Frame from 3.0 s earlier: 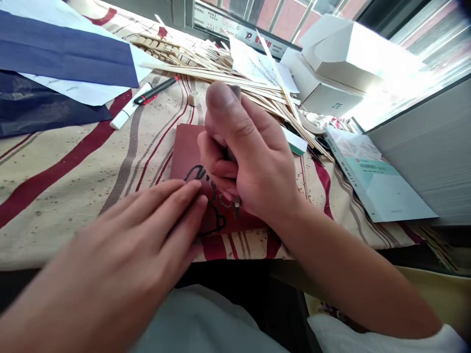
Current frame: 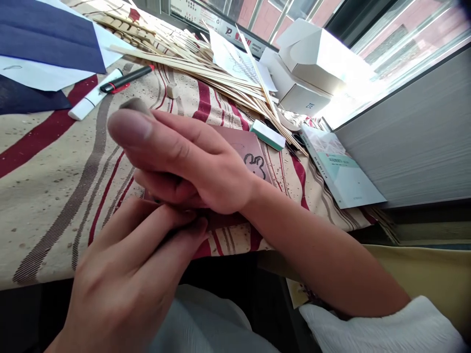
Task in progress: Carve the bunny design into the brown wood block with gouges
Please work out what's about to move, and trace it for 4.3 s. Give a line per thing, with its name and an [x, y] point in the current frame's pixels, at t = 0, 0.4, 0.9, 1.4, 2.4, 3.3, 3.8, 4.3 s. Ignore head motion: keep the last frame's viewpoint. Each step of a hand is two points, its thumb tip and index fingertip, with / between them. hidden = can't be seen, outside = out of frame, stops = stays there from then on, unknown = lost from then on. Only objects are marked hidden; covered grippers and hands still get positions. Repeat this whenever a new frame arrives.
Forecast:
wooden-handled carving gouge: [138, 108] [219, 79] hidden [161, 103] [132, 121] [196, 91] hidden hidden

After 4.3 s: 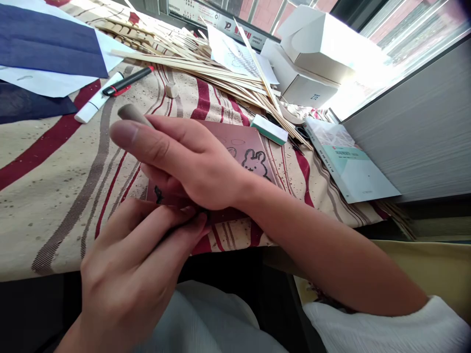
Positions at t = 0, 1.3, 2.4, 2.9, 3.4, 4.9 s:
wooden-handled carving gouge: hidden [182, 89] [197, 86] [184, 86] [211, 135] [136, 108]
left hand: [184, 231]/[208, 232] [182, 230]/[201, 227] [186, 224]/[199, 219] [182, 224]/[199, 222] [184, 220]/[199, 218] [186, 235]/[199, 228]

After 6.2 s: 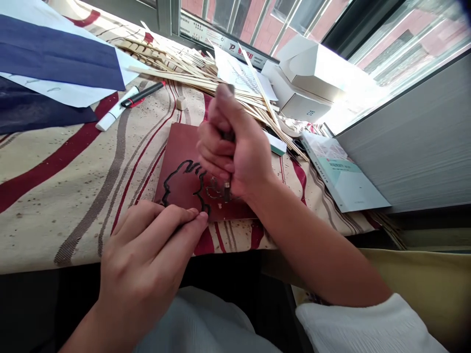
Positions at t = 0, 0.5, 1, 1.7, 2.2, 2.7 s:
wooden-handled carving gouge: [229, 135] [208, 105] [222, 98] [246, 87] [206, 106] [170, 121]
left hand: [191, 222]/[209, 219] [186, 227]/[208, 220] [187, 230]/[204, 226] [186, 225]/[206, 218] [188, 227]/[211, 217] [186, 231]/[207, 224]
right hand: [192, 57]/[220, 140] [161, 74]/[202, 142] unknown

